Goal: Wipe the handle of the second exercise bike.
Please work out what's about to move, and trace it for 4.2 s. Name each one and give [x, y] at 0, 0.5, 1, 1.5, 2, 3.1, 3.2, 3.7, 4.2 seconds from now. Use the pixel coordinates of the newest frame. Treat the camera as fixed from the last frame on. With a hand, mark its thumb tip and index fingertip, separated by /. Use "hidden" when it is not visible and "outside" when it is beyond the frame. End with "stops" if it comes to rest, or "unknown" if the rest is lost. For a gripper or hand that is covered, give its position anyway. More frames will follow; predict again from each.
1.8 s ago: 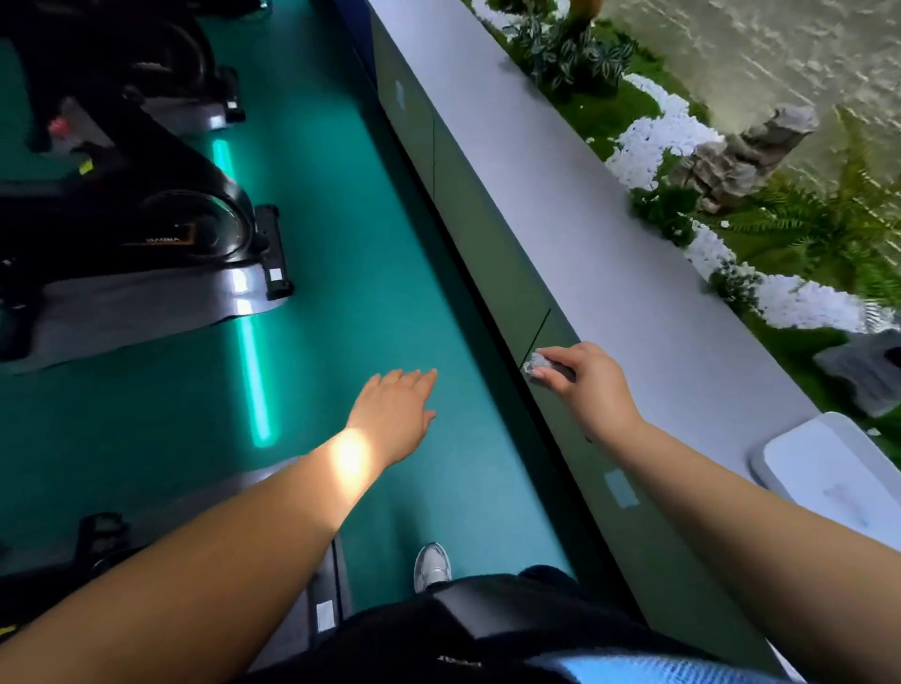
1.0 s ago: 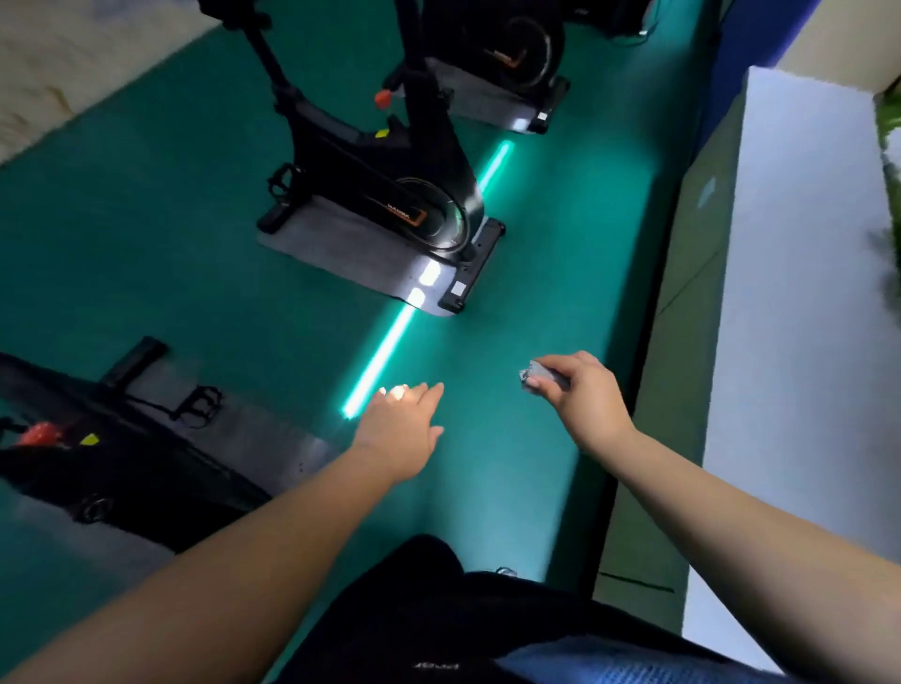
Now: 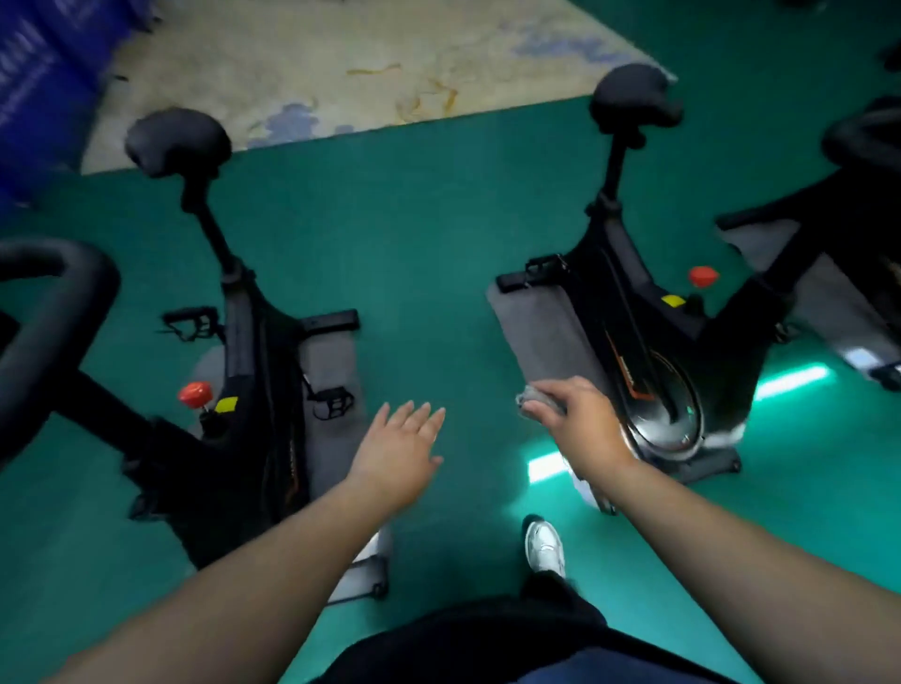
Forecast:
small gray cloth: [538, 401] [480, 316] [348, 277] [192, 233] outside outside outside outside outside
left hand: [439, 448]/[440, 398] [423, 402]/[396, 366] [324, 373]/[288, 354] [260, 359]/[215, 359] [137, 342]/[45, 355] outside outside outside outside
right hand: [524, 406]/[528, 390] [473, 322]/[467, 313] [344, 284]/[333, 279] [184, 241]/[160, 239] outside outside outside outside outside

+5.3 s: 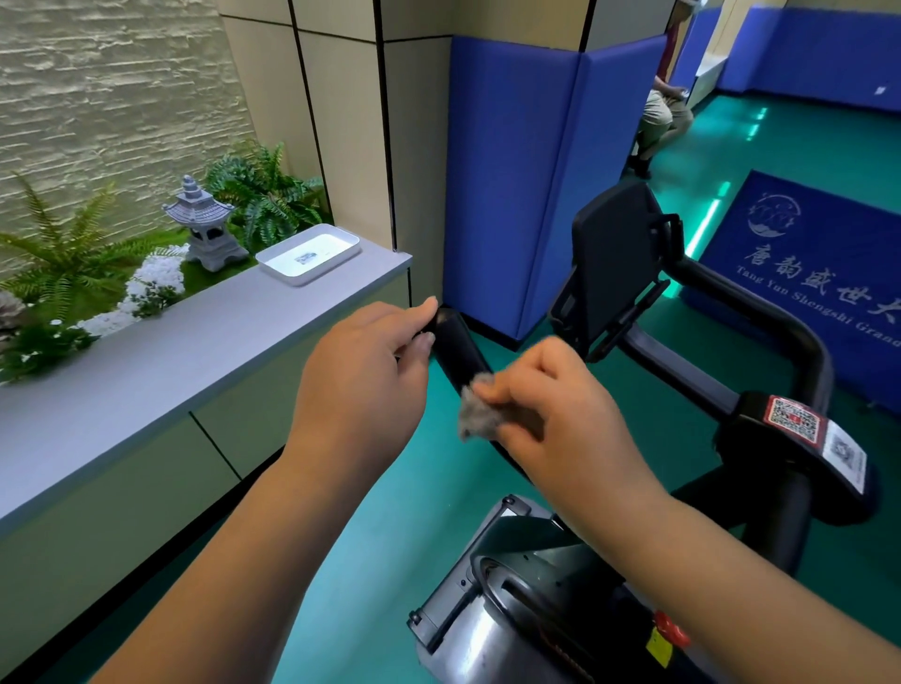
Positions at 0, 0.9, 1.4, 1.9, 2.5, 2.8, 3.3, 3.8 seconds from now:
small gray cloth: [487, 415] [507, 392] [404, 417] [437, 377] [441, 386] [439, 298] [450, 398] [523, 440]
left hand: [419, 333]/[429, 297] [476, 401]/[469, 352] [398, 362]/[392, 361] [416, 332]/[416, 315] [419, 345]/[426, 327] [443, 298]/[460, 280] [431, 358]/[432, 345] [513, 446]/[500, 404]
right hand: [488, 417]/[481, 400] [480, 407]/[521, 384] [500, 367]/[485, 317] [485, 374]/[464, 327] [483, 378]/[464, 331] [483, 378]/[467, 332] [487, 379]/[465, 328] [539, 384]/[521, 355]

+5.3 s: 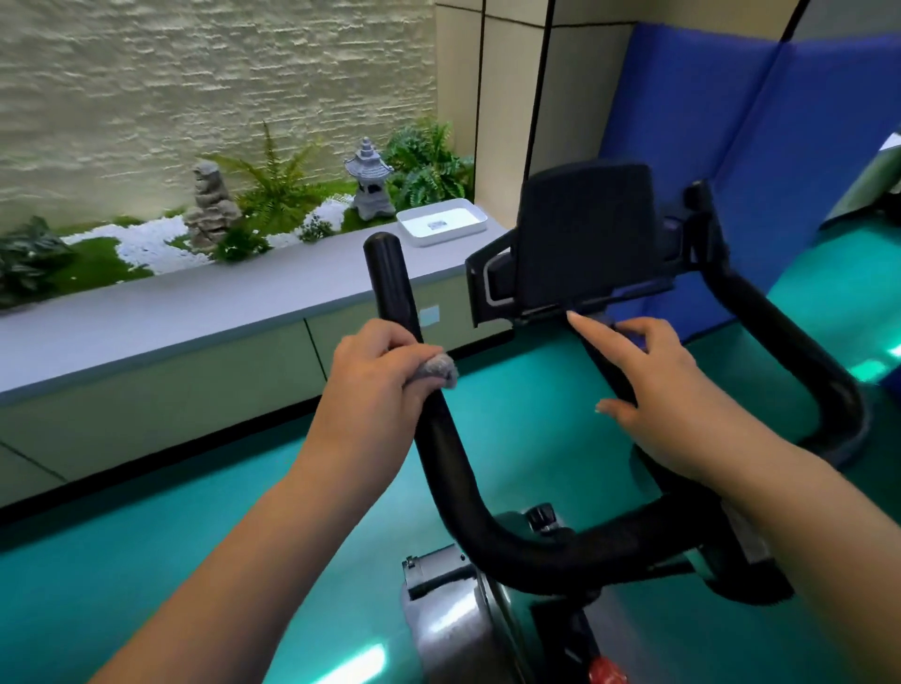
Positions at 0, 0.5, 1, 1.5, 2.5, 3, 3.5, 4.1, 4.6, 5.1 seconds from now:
small gray cloth: [438, 371] [442, 397] [445, 377] [448, 395] [464, 382] [476, 414] [477, 451] [485, 452] [525, 523] [560, 523]
left hand: [435, 375]/[448, 361] [429, 399]/[459, 382] [429, 377]/[452, 372] [439, 396]/[452, 394] [461, 380]/[474, 387] [480, 407]/[485, 401] [493, 432]/[482, 441] [496, 426]/[480, 448] [534, 494]/[523, 517] [547, 501]/[559, 519]
right hand: [593, 399]/[574, 308] [602, 390]/[594, 326] [603, 391]/[593, 326] [605, 389]/[591, 328] [607, 384]/[597, 327] [607, 385]/[597, 328] [606, 384]/[594, 330] [607, 383]/[596, 329] [607, 383]/[593, 331] [615, 382]/[599, 333]

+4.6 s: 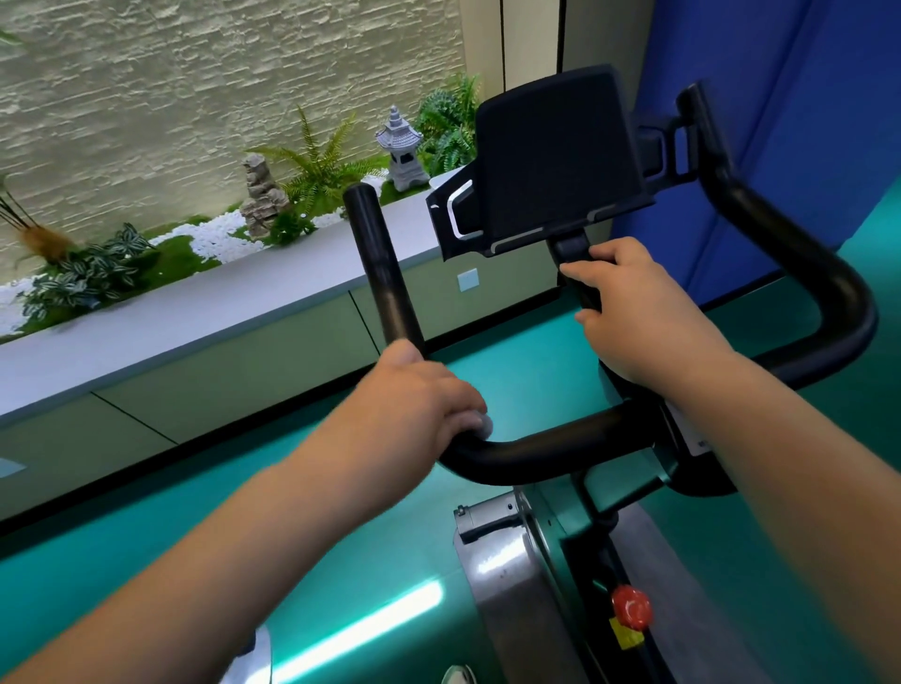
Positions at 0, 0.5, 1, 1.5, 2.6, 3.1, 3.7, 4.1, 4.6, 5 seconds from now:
small gray cloth: [480, 426] [503, 420] [405, 367] [387, 341] [458, 392] [515, 442] [561, 448] [589, 454] [536, 427] [580, 415]
left hand: [485, 399]/[482, 423] [489, 401]/[505, 418] [402, 367]/[396, 337] [381, 345]/[387, 325] [439, 387]/[457, 375] [506, 448]/[513, 418] [555, 458]/[562, 425] [581, 469]/[593, 436] [532, 406]/[532, 433] [576, 406]/[571, 410]
right hand: [582, 305]/[569, 255] [588, 303]/[574, 257] [590, 304]/[570, 263] [589, 305]/[571, 263] [598, 309]/[580, 275] [626, 322]/[603, 315] [625, 323]/[606, 327] [628, 324]/[609, 333] stops

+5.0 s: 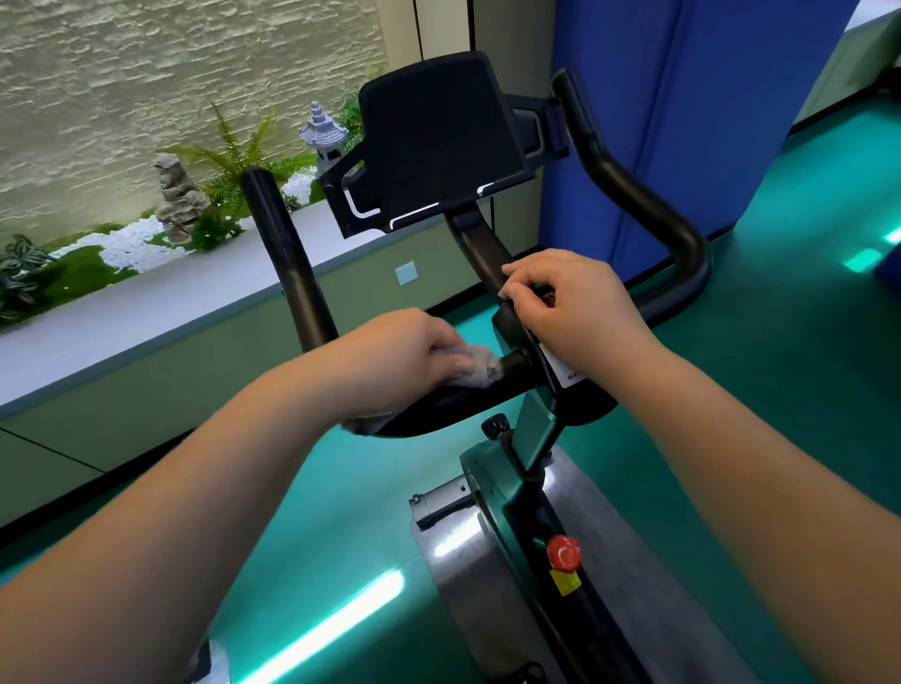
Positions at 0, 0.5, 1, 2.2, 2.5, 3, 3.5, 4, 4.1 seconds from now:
small gray cloth: [476, 367] [463, 395] [395, 417] [530, 420] [513, 437] [343, 442] [477, 400] [461, 407] [427, 408]
left hand: [470, 358]/[469, 364] [462, 391]/[464, 392] [377, 421]/[384, 388] [538, 398]/[539, 393] [506, 409]/[505, 404] [344, 433]/[322, 405] [470, 408]/[460, 375] [442, 411]/[448, 383] [409, 414]/[416, 384]

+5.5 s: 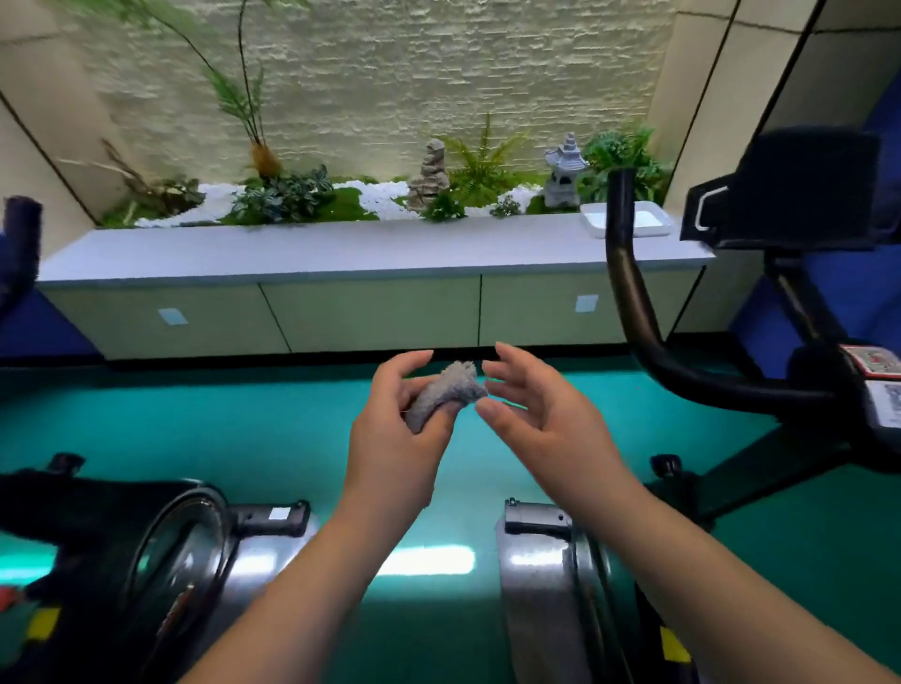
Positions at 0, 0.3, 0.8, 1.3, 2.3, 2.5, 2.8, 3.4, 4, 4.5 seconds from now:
small gray cloth: [445, 391] [223, 489] [52, 588] [107, 430] outside outside outside outside outside outside
left hand: [455, 403]/[437, 358] [234, 484]/[195, 443] [25, 588]/outside outside outside outside outside outside outside outside
right hand: [476, 406]/[488, 349] [246, 465]/[229, 463] [76, 489]/[60, 505] [81, 361]/[67, 388] outside outside outside outside outside outside

